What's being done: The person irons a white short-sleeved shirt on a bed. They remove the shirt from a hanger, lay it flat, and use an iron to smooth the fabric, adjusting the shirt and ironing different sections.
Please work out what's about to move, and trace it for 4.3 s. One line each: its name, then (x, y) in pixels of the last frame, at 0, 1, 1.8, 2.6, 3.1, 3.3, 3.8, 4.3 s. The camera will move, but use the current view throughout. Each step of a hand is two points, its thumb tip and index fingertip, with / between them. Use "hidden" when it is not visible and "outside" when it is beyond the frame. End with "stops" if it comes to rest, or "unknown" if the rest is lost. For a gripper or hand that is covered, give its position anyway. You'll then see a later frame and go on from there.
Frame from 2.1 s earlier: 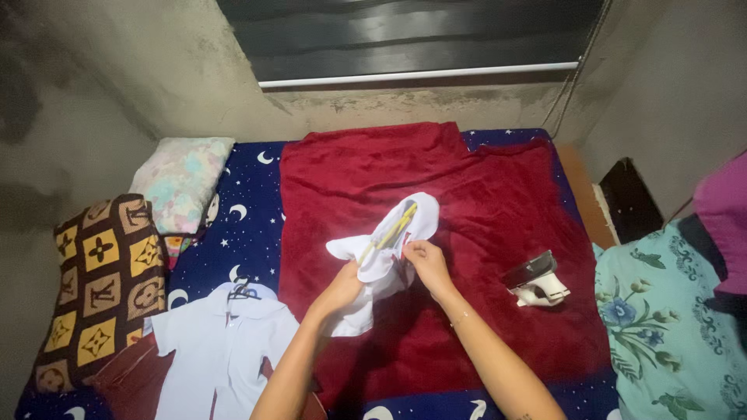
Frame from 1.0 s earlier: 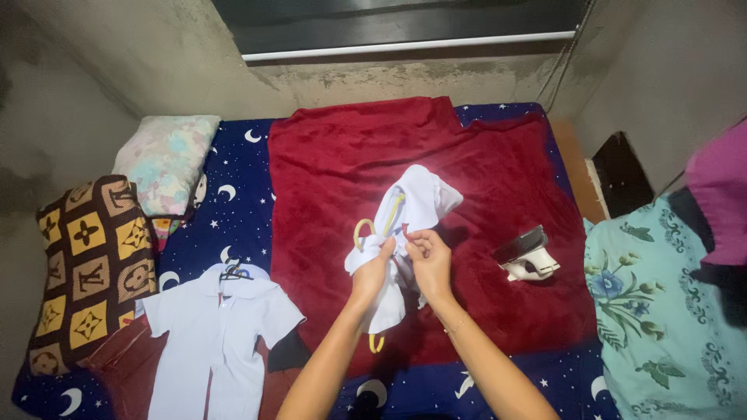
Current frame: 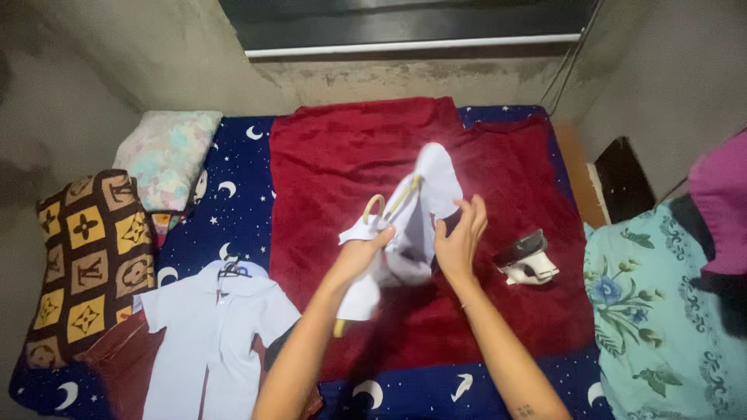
white short-sleeved shirt with red trim: (403, 231) (347, 291) (338, 301) (351, 223) (384, 248) (398, 245) (358, 216) (331, 208)
yellow plastic hanger: (383, 222) (355, 267) (226, 240) (252, 237) stops
left hand: (390, 230)/(384, 210) (302, 248)/(305, 250) (312, 287)/(310, 280) (343, 210)/(354, 203) (392, 204)/(404, 202) (384, 199)/(399, 195) (322, 161)/(344, 157) (291, 158)/(315, 146)
right hand: (441, 224)/(459, 204) (407, 282)/(403, 276) (292, 222)/(296, 226) (376, 218)/(375, 211) (386, 240)/(376, 240) (410, 209)/(394, 205) (402, 300)/(389, 302) (389, 222)/(382, 214)

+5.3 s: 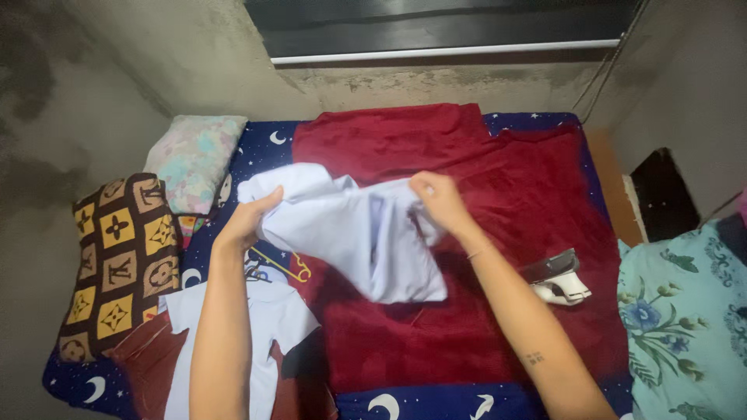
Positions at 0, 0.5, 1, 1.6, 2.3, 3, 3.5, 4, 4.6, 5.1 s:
white short-sleeved shirt with red trim: (356, 228) (420, 256) (405, 285) (396, 259) (431, 109) (419, 229) (405, 242) (409, 236) (398, 206) (404, 210)
left hand: (284, 195)/(291, 187) (411, 232)/(404, 230) (445, 254)/(441, 253) (384, 215)/(364, 236) (377, 87)/(369, 92) (398, 281)/(397, 301) (344, 270)/(336, 270) (431, 323)/(402, 305) (373, 204)/(363, 200) (403, 276)/(400, 264)
right hand: (408, 186)/(407, 189) (425, 193)/(425, 190) (417, 250)/(409, 239) (463, 213)/(456, 207) (526, 92)/(536, 73) (473, 279)/(472, 284) (438, 334)/(437, 321) (435, 313)/(434, 297) (414, 196)/(418, 196) (441, 258)/(433, 252)

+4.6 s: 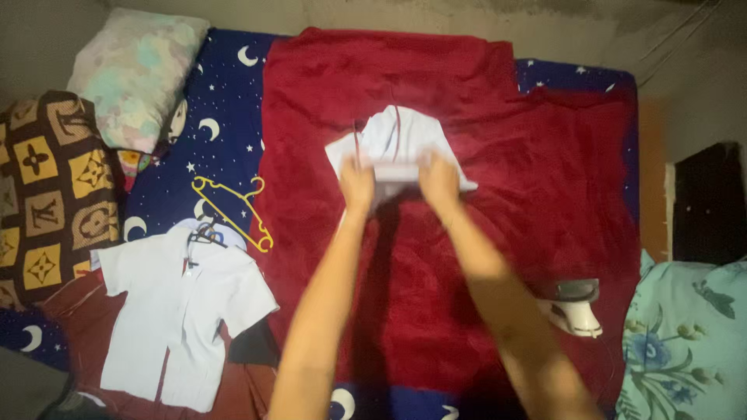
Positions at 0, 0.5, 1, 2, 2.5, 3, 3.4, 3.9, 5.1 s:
white short-sleeved shirt with red trim: (397, 157) (404, 164) (404, 189) stops
white clothes iron: (573, 307) (573, 307) (573, 307) (573, 307) (573, 307) (503, 267) (416, 275) (411, 266) (427, 270)
left hand: (366, 159)/(354, 151) (393, 248)/(392, 234) (393, 256)/(375, 256) (396, 276)/(388, 254) (396, 299)/(390, 277) (349, 308)/(335, 289) (338, 322)/(322, 299) (340, 316)/(321, 295) (332, 299)/(318, 288)
right hand: (420, 155)/(426, 154) (440, 229)/(433, 220) (435, 281)/(439, 258) (415, 286)/(413, 267) (553, 324)/(566, 322) (511, 282)/(515, 281) (396, 280)/(405, 268) (397, 282)/(412, 277) (411, 285)/(422, 275)

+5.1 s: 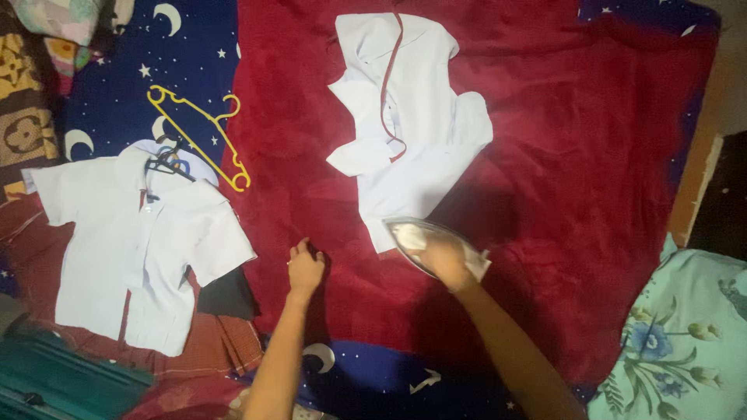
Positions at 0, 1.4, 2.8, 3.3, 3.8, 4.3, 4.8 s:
white clothes iron: (434, 249) (441, 252) (467, 328) (471, 331) (482, 355) (497, 343) (494, 317)
left hand: (320, 253)/(306, 238) (383, 275)/(374, 248) (401, 274)/(411, 257) (457, 298)/(459, 270) (464, 276)/(463, 270) (458, 288)/(458, 271) (466, 286)/(469, 272)
right hand: (409, 251)/(423, 240) (414, 248)/(430, 243) (456, 284)/(454, 283) (449, 290)/(456, 281) (437, 307)/(447, 297) (450, 299)/(463, 286) (455, 287)/(466, 273)

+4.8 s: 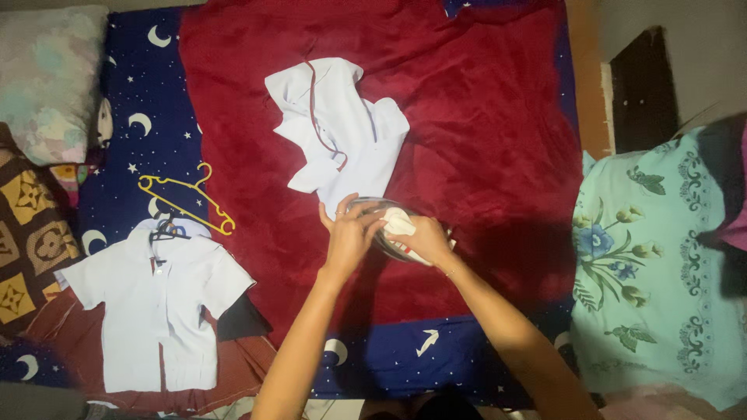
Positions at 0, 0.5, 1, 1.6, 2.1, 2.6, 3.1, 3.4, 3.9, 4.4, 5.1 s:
white clothes iron: (403, 233) (411, 195) (431, 193) (451, 215) (453, 220) (455, 221) (453, 215) stops
mint green floral pillow: (651, 259) (651, 259) (651, 259) (651, 259) (651, 259) (651, 259) (651, 259) (651, 259) (651, 259) (651, 259) (520, 290)
left hand: (383, 225)/(383, 214) (354, 229)/(343, 206) (381, 238)/(363, 214) (383, 243)/(371, 219) (386, 200)/(385, 189) (414, 197)/(425, 194) (399, 240)/(398, 229) (476, 354)/(494, 339) (501, 352)/(497, 348) (530, 339)/(532, 331) (552, 292)/(541, 259)
right hand: (389, 238)/(397, 226) (414, 205)/(419, 200) (441, 226)/(441, 224) (449, 237)/(449, 230) (448, 239)/(449, 230) (445, 238)/(448, 229) (489, 325)/(500, 322) (495, 384)/(497, 389) outside outside/(703, 416) (503, 332)/(513, 320)

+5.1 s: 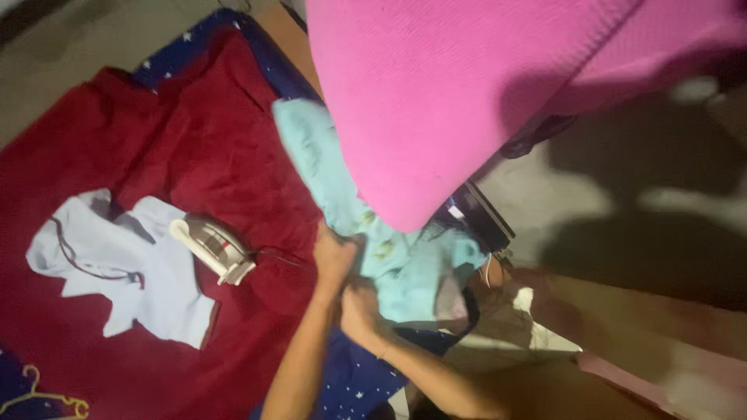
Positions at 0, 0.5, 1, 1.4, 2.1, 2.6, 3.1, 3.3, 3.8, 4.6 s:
white clothes iron: (215, 247) (215, 247) (215, 247) (215, 247) (215, 247) (215, 247) (226, 229) (227, 236) (202, 306) (202, 322)
mint green floral pillow: (379, 239) (345, 217) (375, 203) (382, 175) (428, 166) (455, 137) (458, 151) stops
left hand: (356, 236)/(335, 217) (316, 173)/(313, 160) (380, 146)/(384, 126) (379, 134)/(379, 112) (437, 117)/(426, 109) (458, 155)/(452, 149) (224, 216)/(231, 217) (248, 238)/(250, 236) (288, 297)/(277, 289) (274, 316)/(263, 305)
right hand: (345, 299)/(344, 284) (459, 249)/(457, 240) (470, 216)/(472, 209) (460, 183)/(464, 174) (456, 176)/(450, 162) (453, 191)/(448, 181) (398, 231)/(392, 224) (339, 249)/(336, 241) (231, 272)/(248, 271) (274, 297)/(277, 292)

